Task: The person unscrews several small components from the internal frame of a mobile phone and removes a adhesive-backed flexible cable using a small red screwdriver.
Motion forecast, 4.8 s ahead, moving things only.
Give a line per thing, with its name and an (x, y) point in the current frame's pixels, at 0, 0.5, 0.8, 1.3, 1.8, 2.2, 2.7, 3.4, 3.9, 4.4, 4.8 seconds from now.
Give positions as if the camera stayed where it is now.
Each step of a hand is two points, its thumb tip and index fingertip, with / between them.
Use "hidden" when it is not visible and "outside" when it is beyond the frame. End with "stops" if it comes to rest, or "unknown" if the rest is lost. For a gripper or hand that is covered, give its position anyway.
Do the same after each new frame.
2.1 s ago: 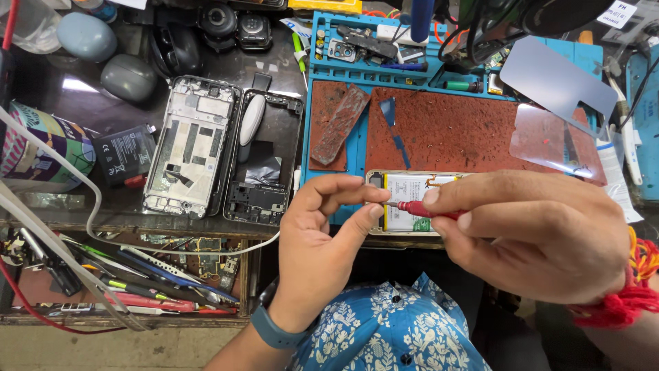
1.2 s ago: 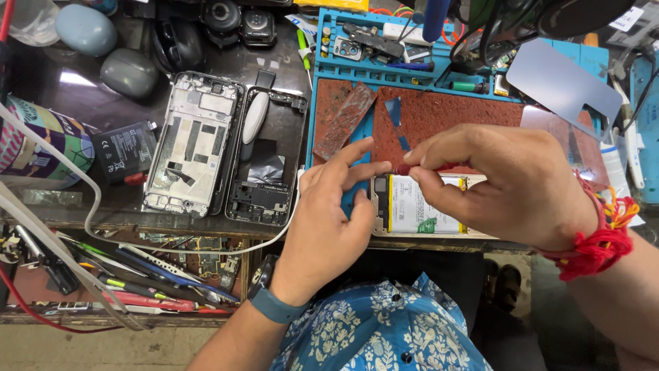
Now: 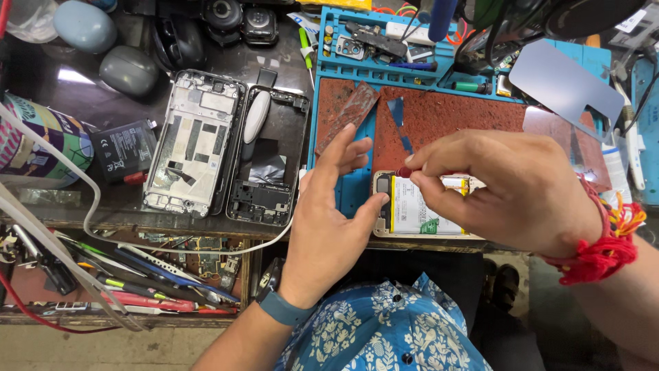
small red screwdriver: (408, 172) (402, 170) (404, 169) (399, 161) (413, 158) (410, 156) (519, 136) (515, 146) (457, 186) (452, 189) (452, 190)
left hand: (381, 201)/(349, 125) (380, 203)/(351, 126) (378, 202)/(351, 127) (378, 202)/(350, 128) (380, 202)/(353, 128) (381, 201)/(354, 129) (381, 200)/(358, 133) (385, 197)/(383, 162) (393, 200)/(394, 184) stops
right hand: (418, 184)/(436, 172) (410, 181)/(421, 163) (408, 187)/(401, 170) (396, 182)/(386, 163) (394, 185)/(390, 158) (404, 183)/(387, 153) (497, 146)/(522, 116) (491, 150)/(521, 129) (446, 195)/(478, 169) (449, 198)/(479, 176) (448, 199)/(476, 177)

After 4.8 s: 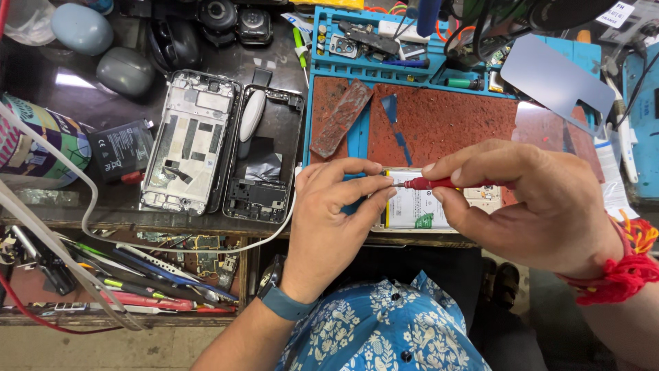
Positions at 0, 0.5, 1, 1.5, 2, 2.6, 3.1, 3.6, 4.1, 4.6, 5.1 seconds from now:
small red screwdriver: (443, 183) (439, 185) (435, 187) (422, 211) (398, 223) (396, 226) (388, 221) (416, 206) (447, 188) (513, 124) (517, 113)
left hand: (386, 197)/(388, 183) (385, 196)/(386, 186) (385, 197)/(385, 187) (373, 199)/(375, 151) (373, 199)/(377, 155) (374, 198)/(376, 155) (377, 241)/(360, 157) (380, 230)/(350, 151) (380, 231)/(356, 151) (386, 228)/(367, 161) (387, 229)/(369, 165)
right hand: (439, 193)/(466, 170) (445, 196)/(470, 173) (437, 196)/(463, 172) (436, 224)/(449, 207) (413, 242)/(421, 224) (406, 259)/(395, 223) (408, 252)/(401, 220) (410, 248)/(398, 222) (450, 200)/(461, 168) (500, 128)/(525, 101) (509, 113)/(534, 90)

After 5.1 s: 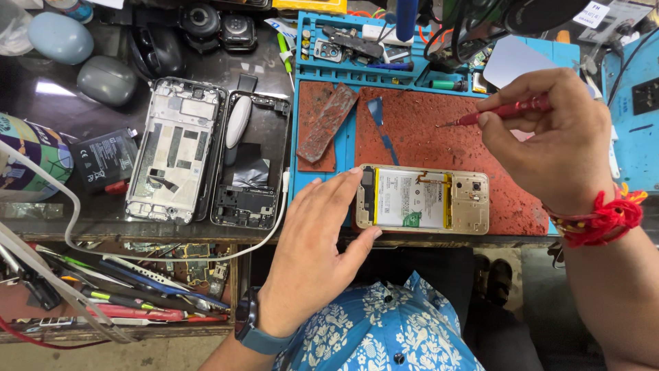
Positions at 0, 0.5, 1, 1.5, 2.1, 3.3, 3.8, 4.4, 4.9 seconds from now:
small red screwdriver: (498, 113) (489, 143) (438, 195) (428, 203) (398, 219) (389, 219) (391, 222) (494, 124) (490, 129)
left hand: (376, 232)/(356, 169) (368, 220)/(360, 182) (369, 218)/(369, 202) (370, 219)/(369, 203) (358, 214)/(353, 177) (350, 211)/(350, 175) (346, 213)/(346, 169) (349, 212)/(348, 169) (352, 212)/(351, 173)
right hand: (490, 114)/(513, 91) (475, 144)/(502, 123) (429, 206)/(450, 181) (421, 213)/(441, 189) (411, 230)/(422, 209) (402, 246)/(390, 212) (394, 246)/(387, 211) (483, 127)/(510, 100) (476, 134)/(499, 112)

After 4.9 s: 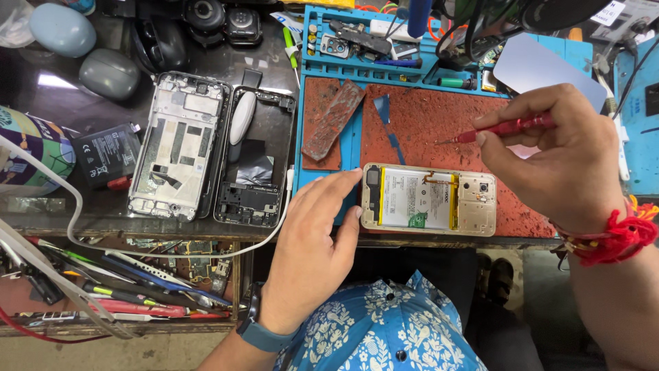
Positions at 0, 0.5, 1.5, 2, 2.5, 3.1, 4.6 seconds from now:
small red screwdriver: (498, 130) (487, 162) (439, 203) (417, 195) (404, 194) (384, 196) (491, 151)
left hand: (356, 212)/(356, 172) (366, 213)/(366, 188) (374, 219)/(374, 203) (375, 221)/(355, 168) (375, 221)/(353, 167) (373, 222)/(346, 158) (372, 217)/(355, 171)
right hand: (484, 134)/(509, 112) (470, 167)/(500, 145) (433, 214)/(457, 191) (412, 205)/(431, 181) (399, 205)/(410, 179) (390, 222)/(383, 189) (477, 157)/(501, 133)

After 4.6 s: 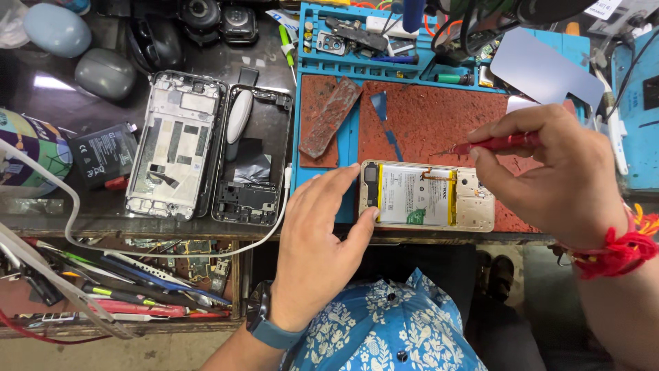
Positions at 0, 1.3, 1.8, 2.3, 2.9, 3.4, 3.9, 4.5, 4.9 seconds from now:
small red screwdriver: (490, 145) (423, 207) (421, 208) (425, 193) (409, 196) (398, 200) (389, 202) (427, 177) (434, 168)
left hand: (371, 213)/(353, 167) (375, 221)/(374, 205) (374, 221)/(373, 204) (380, 221)/(355, 168) (377, 223)/(341, 155) (378, 224)/(340, 155) (377, 224)/(340, 155) (379, 224)/(346, 159) (379, 223)/(346, 158)
right hand: (476, 151)/(500, 127) (426, 219)/(454, 195) (424, 221)/(449, 196) (421, 203)/(451, 180) (408, 205)/(432, 184) (401, 213)/(419, 188) (395, 222)/(393, 199) (417, 187)/(442, 162) (419, 180)/(445, 155)

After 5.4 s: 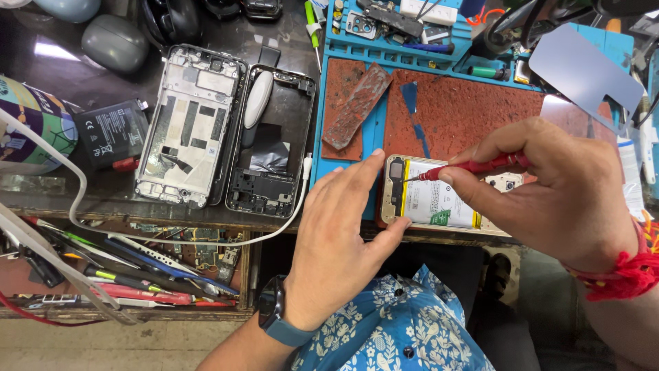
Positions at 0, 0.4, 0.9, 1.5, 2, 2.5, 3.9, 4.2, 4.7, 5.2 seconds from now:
small red screwdriver: (468, 168) (459, 173) (441, 174) (438, 172) (434, 175) (500, 135) (458, 199) (459, 203) (459, 205) (454, 194)
left hand: (404, 221)/(377, 153) (405, 222)/(376, 151) (406, 221)/(385, 162) (405, 224)/(395, 191) (406, 224)/(395, 191) (403, 223)/(393, 188) (404, 215)/(397, 190) (399, 215)/(399, 195) (397, 215)/(400, 198) (400, 220)/(390, 172)
right hand: (451, 181)/(479, 156) (446, 183)/(474, 162) (431, 198)/(434, 160) (428, 193)/(446, 161) (435, 193)/(436, 172) (474, 143)/(496, 124) (466, 209)/(497, 194) (466, 215)/(494, 200) (465, 215)/(491, 203) (457, 209)/(485, 199)

